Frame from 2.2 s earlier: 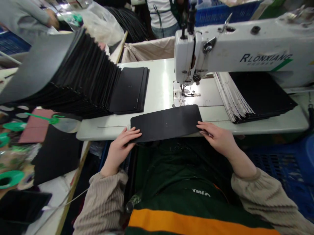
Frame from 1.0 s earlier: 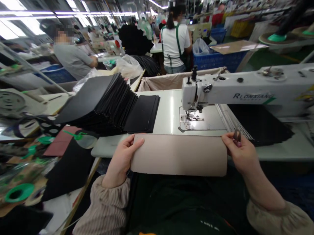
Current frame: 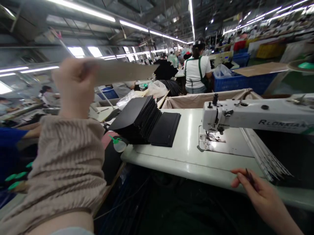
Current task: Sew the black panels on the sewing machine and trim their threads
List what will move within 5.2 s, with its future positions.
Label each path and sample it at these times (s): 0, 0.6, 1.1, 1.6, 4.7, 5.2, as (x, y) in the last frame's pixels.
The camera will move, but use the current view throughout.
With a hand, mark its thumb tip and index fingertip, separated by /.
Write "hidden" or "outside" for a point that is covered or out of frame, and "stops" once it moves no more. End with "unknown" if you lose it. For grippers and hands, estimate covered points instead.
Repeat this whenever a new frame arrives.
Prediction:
black panel with beige backing: (158, 134) (134, 108) (129, 112) stops
black panel with beige backing: (164, 129) (164, 129) (165, 127) (171, 144) hidden hidden
thread snips: (250, 178) (242, 188) (236, 187) (224, 180) hidden hidden
right hand: (239, 177)/(234, 174) (231, 185)/(227, 179) (224, 184)/(220, 178) (214, 178)/(211, 175) unknown

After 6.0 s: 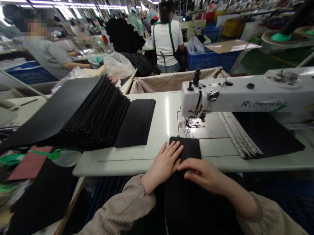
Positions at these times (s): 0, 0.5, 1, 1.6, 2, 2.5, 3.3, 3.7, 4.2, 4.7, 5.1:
black panel with beige backing: (185, 183) (178, 161) (180, 157) (180, 157) (178, 156) (177, 150) (176, 137) (176, 128) (174, 120) (173, 112) (173, 107)
left hand: (181, 161)/(185, 148) (181, 144)/(185, 134) (187, 144)/(188, 129) (187, 143)/(188, 129) (186, 142)/(188, 129) (184, 139)/(189, 133) (184, 138)/(188, 133) (184, 138)/(188, 132) (183, 137)/(188, 132) (183, 137)/(187, 131) (183, 134)/(185, 126)
right hand: (185, 177)/(179, 170) (196, 138)/(190, 129) stops

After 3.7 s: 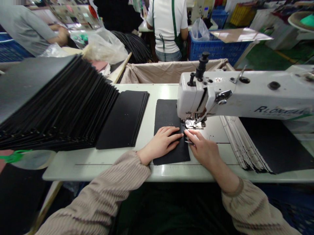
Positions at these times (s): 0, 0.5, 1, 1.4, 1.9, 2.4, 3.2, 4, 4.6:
black panel with beige backing: (170, 129) (169, 119) (169, 110) (169, 104) (169, 104) (168, 105) (152, 152) (171, 166) (173, 166)
thread snips: (189, 141) (189, 142) (189, 141) (189, 142) (190, 142) (189, 142) (202, 150) (237, 183) (222, 176)
left hand: (178, 142)/(184, 136) (178, 141)/(184, 135) (177, 141)/(183, 133) (178, 137)/(182, 128) (179, 135)/(182, 125) (180, 135)/(182, 125) (163, 179)/(161, 160) (218, 179)/(215, 177) (219, 177)/(215, 177)
right hand: (192, 142)/(186, 131) (192, 143)/(186, 131) (192, 143)/(186, 131) (193, 142)/(187, 131) (192, 143)/(187, 131) (192, 143)/(187, 131) (203, 152)/(197, 141) (235, 187)/(235, 186) (224, 181)/(227, 184)

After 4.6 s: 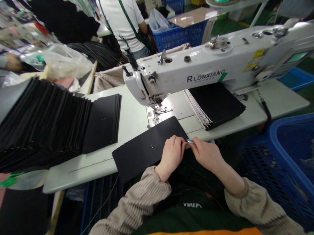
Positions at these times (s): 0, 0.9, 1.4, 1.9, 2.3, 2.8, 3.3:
black panel with beige backing: (150, 147) (147, 151) (143, 157) (60, 143) outside outside outside
thread snips: (190, 142) (194, 137) (188, 124) (176, 139) (156, 138) (127, 125) (116, 124)
left hand: (186, 143)/(184, 144) (109, 170)/(112, 164) (75, 163)/(83, 147) unknown
right hand: (191, 145)/(195, 147) (187, 139)/(185, 137) (178, 129)/(180, 129) (166, 140)/(164, 135) (148, 140)/(150, 142) (123, 132)/(123, 132) (114, 130)/(115, 134)

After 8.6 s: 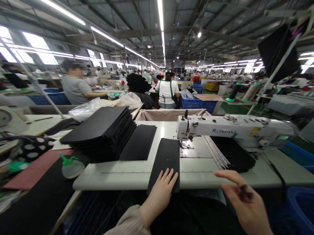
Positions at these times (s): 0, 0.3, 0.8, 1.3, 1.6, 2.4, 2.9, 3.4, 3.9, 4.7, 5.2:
black panel with beige backing: (166, 163) (163, 223) outside outside outside outside outside outside outside outside outside
thread snips: (245, 192) (198, 195) (246, 224) (222, 226) (221, 223) (214, 219) (214, 214) (212, 211) (209, 212) (212, 212) (212, 212)
left hand: (171, 190)/(179, 173) (162, 198)/(166, 190) (197, 212)/(193, 222) (216, 225)/(213, 229) (215, 223)/(215, 232) (214, 224)/(212, 228) (208, 214)/(208, 214) (209, 216)/(210, 218) (210, 219)/(211, 227) (204, 216)/(208, 211) (205, 217)/(207, 211)
right hand: (227, 187)/(221, 173) (188, 203)/(183, 185) (234, 221)/(231, 217) outside outside (219, 231)/(217, 234) (219, 227)/(217, 227) (217, 224)/(215, 226) (215, 226)/outside (215, 225)/(216, 230) (216, 226)/(216, 229)

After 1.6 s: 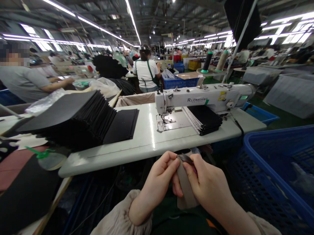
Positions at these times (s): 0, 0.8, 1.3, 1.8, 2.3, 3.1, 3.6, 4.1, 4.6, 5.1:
black panel with beige backing: (186, 185) (180, 177) (180, 176) (180, 177) (178, 174) (178, 177) (177, 177) (177, 175) (179, 179) (179, 174)
thread snips: (185, 159) (182, 159) (182, 156) (181, 155) (178, 156) (181, 156) (181, 156) (181, 158) (191, 151) (185, 151)
left hand: (179, 159)/(181, 165) (180, 161)/(180, 164) (176, 156)/(178, 157) (177, 157)/(179, 159) (177, 159)/(179, 164) (173, 158)/(178, 155) (173, 158)/(177, 156) (174, 160)/(178, 160) (172, 160)/(177, 159) (170, 154)/(174, 155)
right hand: (187, 165)/(189, 167) (183, 164)/(184, 168) (184, 162)/(184, 164) (183, 161)/(183, 164) (182, 163)/(183, 169) (182, 162)/(184, 166) (182, 162)/(183, 165) (182, 163)/(182, 164) (185, 155)/(185, 152) (179, 155)/(181, 150)

